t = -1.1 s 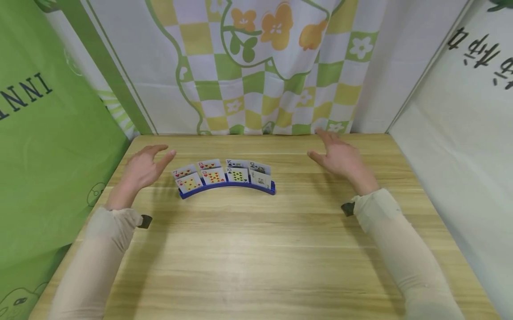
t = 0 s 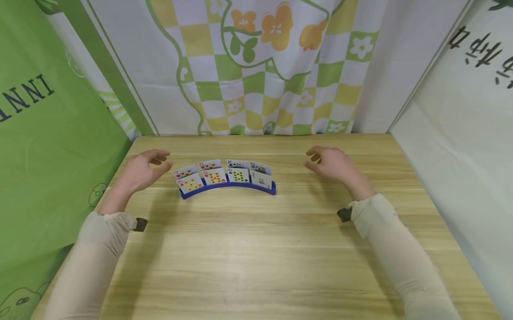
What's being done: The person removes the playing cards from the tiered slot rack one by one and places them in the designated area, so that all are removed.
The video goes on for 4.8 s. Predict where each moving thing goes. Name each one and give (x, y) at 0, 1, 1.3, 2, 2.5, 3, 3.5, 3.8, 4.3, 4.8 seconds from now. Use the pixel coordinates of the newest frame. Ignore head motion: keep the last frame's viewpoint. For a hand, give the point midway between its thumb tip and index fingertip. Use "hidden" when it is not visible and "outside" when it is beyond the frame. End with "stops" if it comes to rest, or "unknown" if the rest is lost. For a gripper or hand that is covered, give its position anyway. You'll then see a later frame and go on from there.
left hand: (176, 158) (170, 168) (170, 171) (171, 177) (172, 181) (173, 186) (176, 191) (179, 192) (184, 192) (186, 194)
right hand: (309, 158) (300, 169) (298, 173) (294, 177) (290, 177) (287, 179) (284, 180) (282, 181) stops

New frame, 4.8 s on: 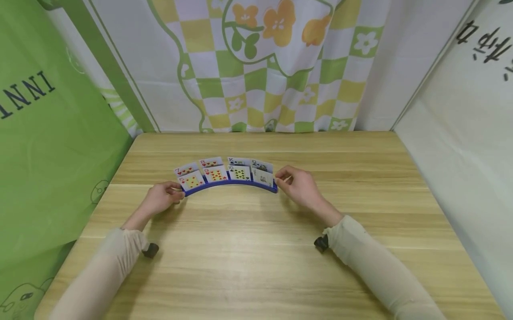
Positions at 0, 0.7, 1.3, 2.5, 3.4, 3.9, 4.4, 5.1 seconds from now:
joker playing card: (263, 180) (263, 180) (263, 179) (274, 181) (291, 177) (295, 167) (296, 163) (295, 161)
right hand: (279, 179) (277, 177) (275, 178) (286, 170) (303, 165) (308, 155) (308, 151) (306, 149)

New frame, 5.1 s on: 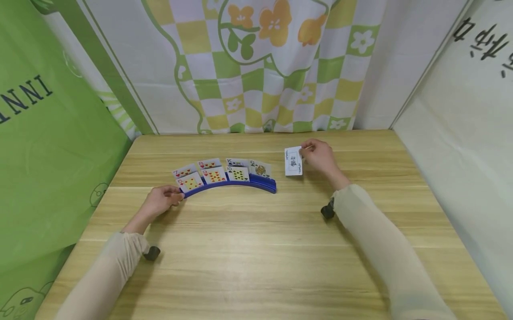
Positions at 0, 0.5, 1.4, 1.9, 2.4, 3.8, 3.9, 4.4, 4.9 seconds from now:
right hand: (304, 149) (305, 150) (305, 156) (307, 158) (307, 156) (299, 155) (299, 155) (296, 157) (291, 160)

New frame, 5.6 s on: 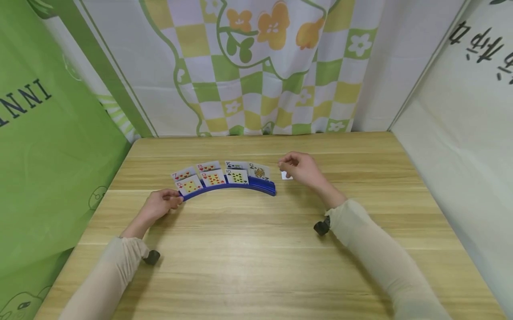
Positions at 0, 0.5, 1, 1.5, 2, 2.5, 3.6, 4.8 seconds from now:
queen of clubs playing card: (259, 172) (259, 172) (259, 172) (259, 172) (262, 169) (265, 164) (274, 157) (290, 155)
right hand: (282, 163) (276, 166) (273, 169) (271, 170) (275, 162) (277, 155) (286, 148) (302, 144)

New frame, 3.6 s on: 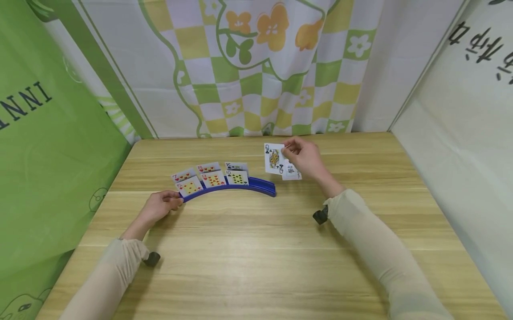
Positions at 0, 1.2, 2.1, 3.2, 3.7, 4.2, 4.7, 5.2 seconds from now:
queen of clubs playing card: (274, 158) (290, 156) (303, 157) (307, 164) (311, 166) stops
right hand: (286, 149) (302, 145) (313, 147) (318, 151) (321, 156) stops

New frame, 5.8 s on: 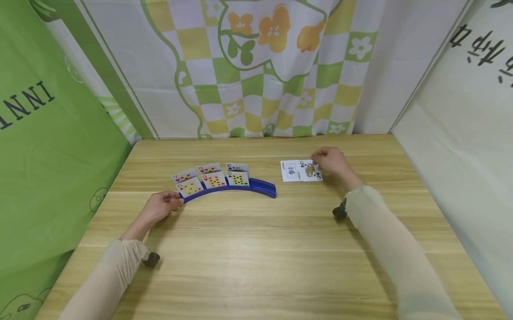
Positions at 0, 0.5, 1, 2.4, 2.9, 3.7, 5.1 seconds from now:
right hand: (315, 157) (310, 158) (303, 160) (283, 169) (276, 173) (267, 174) (254, 176)

